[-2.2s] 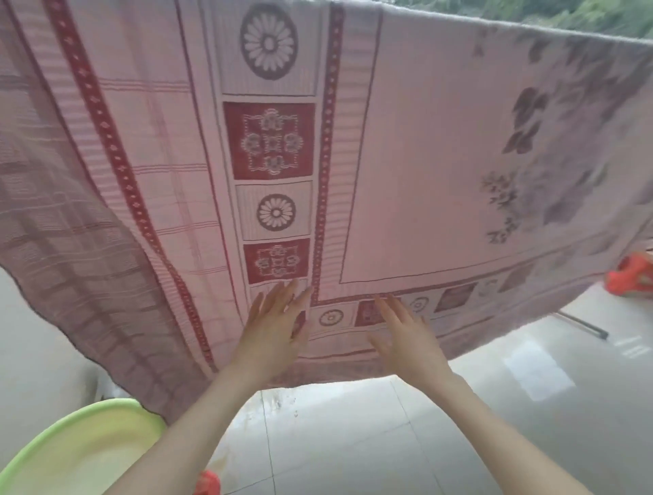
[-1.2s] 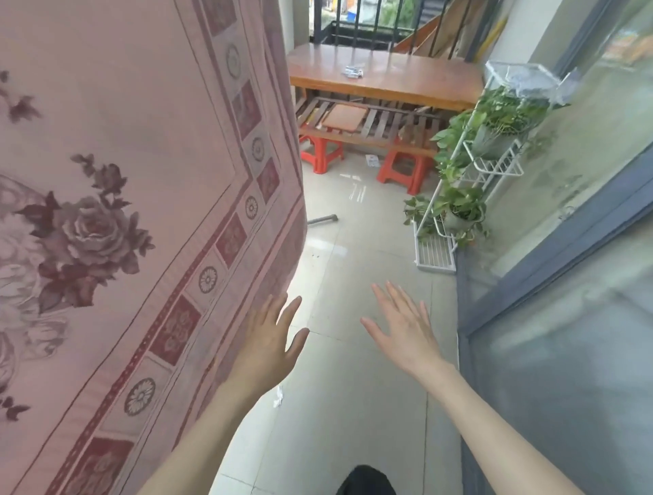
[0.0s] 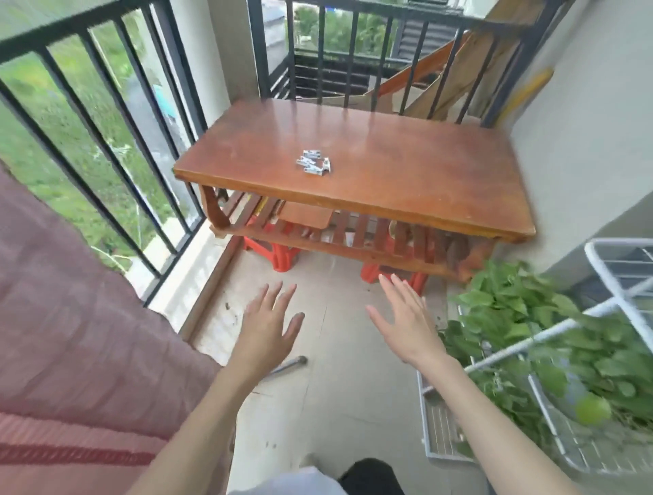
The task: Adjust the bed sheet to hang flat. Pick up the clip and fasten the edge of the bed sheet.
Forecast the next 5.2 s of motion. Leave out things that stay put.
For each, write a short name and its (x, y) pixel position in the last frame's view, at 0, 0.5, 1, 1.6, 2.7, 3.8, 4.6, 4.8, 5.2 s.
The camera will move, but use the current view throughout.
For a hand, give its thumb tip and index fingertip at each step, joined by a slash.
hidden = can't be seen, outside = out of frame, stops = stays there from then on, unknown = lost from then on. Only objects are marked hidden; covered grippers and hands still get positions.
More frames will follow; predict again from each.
pink patterned bed sheet: (87, 357) (87, 357) (87, 357) (87, 357) outside outside outside outside outside
light gray plastic clip: (326, 164) (326, 164) (325, 160) (293, 154) (43, 222) (75, 218) (90, 208) stops
left hand: (301, 314)/(292, 293) (305, 191)/(293, 191) (315, 178)/(309, 180) (283, 202)/(273, 204) (85, 233)/(76, 250) (77, 253)/(83, 253) (97, 258)/(93, 252) (101, 258)/(101, 252) (103, 250)/(99, 245)
right hand: (369, 304)/(381, 271) (344, 178)/(349, 170) (319, 157)/(330, 162) (294, 155)/(297, 156) (42, 238)/(37, 241) (94, 229)/(93, 234) (100, 213)/(98, 217) (97, 209)/(102, 209) (94, 216)/(92, 217)

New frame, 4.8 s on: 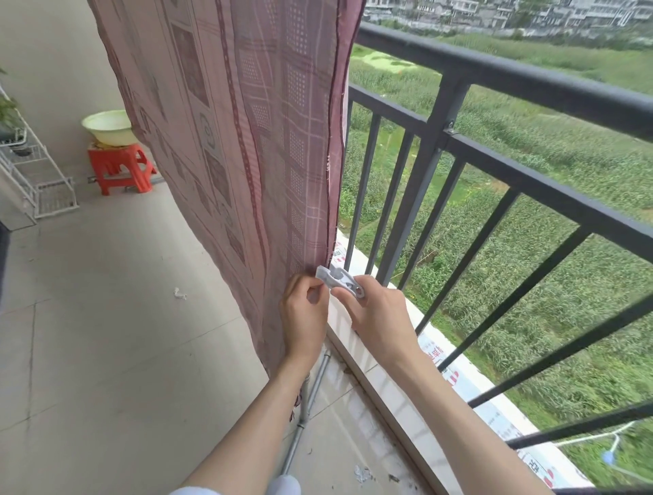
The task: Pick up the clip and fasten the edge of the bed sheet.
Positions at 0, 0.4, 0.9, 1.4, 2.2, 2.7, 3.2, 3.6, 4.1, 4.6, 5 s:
pink patterned bed sheet: (243, 153) (245, 156) (279, 349) (279, 349) (279, 349) (279, 349) (279, 349) (239, 279) (233, 290) (247, 285) (247, 289)
light gray plastic clip: hidden hidden hidden hidden outside outside (340, 448) (353, 374) (326, 352) (350, 344) (341, 366)
left hand: (321, 289)/(322, 289) (323, 291)/(325, 288) (348, 418)/(362, 383) outside outside outside (310, 410)/(298, 392) (313, 366)/(307, 360) (303, 362)/(305, 360) (301, 373)/(306, 384) (309, 374)/(309, 383)
right hand: (335, 285)/(353, 297) (328, 280)/(345, 287) (388, 440)/(425, 410) outside outside outside (347, 434)/(341, 440) (339, 365)/(337, 362) (319, 355)/(313, 354) (343, 344)/(340, 341) (316, 375)/(307, 370)

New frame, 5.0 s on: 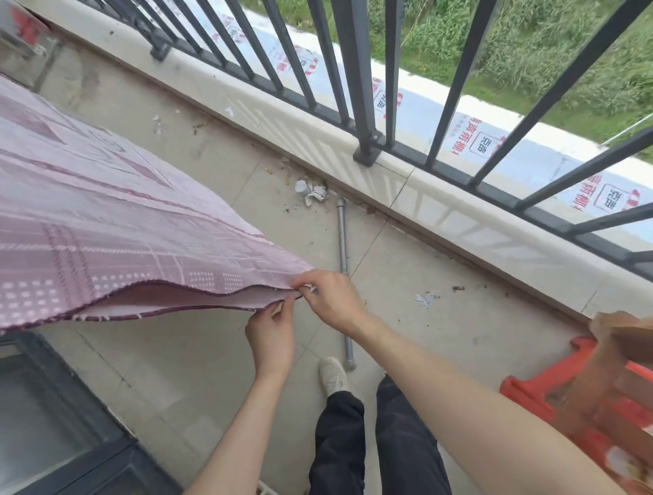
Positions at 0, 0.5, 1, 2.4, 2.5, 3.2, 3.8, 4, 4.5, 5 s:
pink patterned bed sheet: (112, 225) (122, 233) (135, 240) (117, 225) (115, 223) outside stops
light gray plastic clip: (332, 258) (332, 311) (353, 317) (297, 306) (297, 307) (302, 309) stops
left hand: (288, 294)/(295, 303) (277, 286)/(289, 299) (280, 293)/(298, 301) (281, 296)/(279, 315) (280, 297)/(284, 317) (350, 423)/(353, 383) outside outside outside outside
right hand: (303, 286)/(287, 284) (318, 293)/(322, 290) (341, 317)/(340, 313) (301, 302)/(293, 320) (301, 299)/(292, 317) (417, 445)/(442, 405) outside outside outside outside

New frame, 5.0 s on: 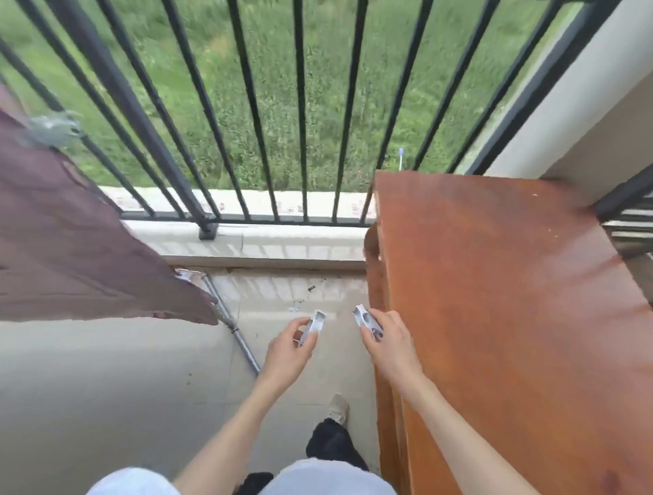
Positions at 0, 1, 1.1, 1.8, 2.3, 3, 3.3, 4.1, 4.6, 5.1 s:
pink patterned bed sheet: (71, 245) (71, 245) (71, 245) (71, 245) (71, 245) (71, 245) (71, 245) outside outside outside
light gray plastic clip: (312, 327) outside outside outside outside outside outside outside outside outside
light gray plastic clip: (367, 320) outside outside outside outside outside outside outside outside outside
left hand: (314, 332)/(314, 321) outside outside outside outside outside outside outside outside outside
right hand: (364, 326)/(362, 309) outside outside outside outside outside outside outside outside outside

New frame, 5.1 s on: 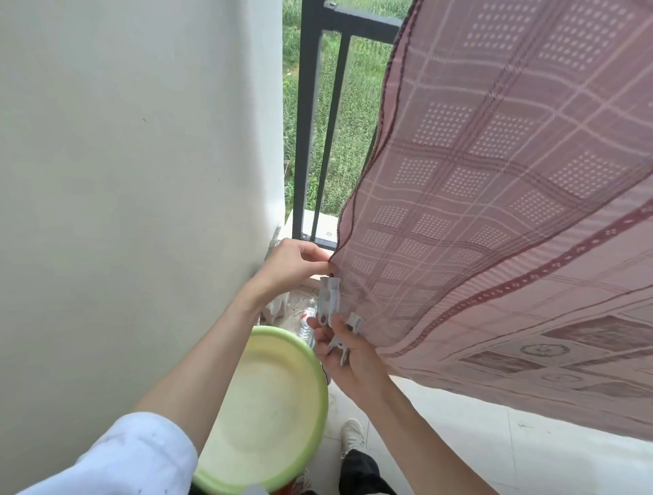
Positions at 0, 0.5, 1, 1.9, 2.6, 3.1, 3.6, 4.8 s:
pink patterned bed sheet: (505, 225) (498, 228) (500, 229) (447, 269) (418, 296) (421, 300) (420, 302) (402, 308)
light gray plastic clip: (328, 299) (331, 290) (329, 287) (316, 271) stops
light gray plastic clip: (345, 338) (342, 329) (335, 326) (343, 360) (331, 334) (335, 339) (324, 350) (306, 336)
left hand: (341, 269)/(337, 269) (340, 261)/(334, 266) (338, 262)/(331, 269) (316, 324)/(315, 300) (307, 316)/(311, 318) (316, 320)/(321, 318) (313, 322)/(316, 321) (305, 322)/(305, 331)
right hand: (327, 317)/(318, 318) (329, 304)/(314, 301) (324, 301)/(313, 297) (329, 354)/(329, 353) (328, 328)/(323, 331) (331, 329)/(324, 329) (319, 360)/(323, 356) (297, 345)/(298, 343)

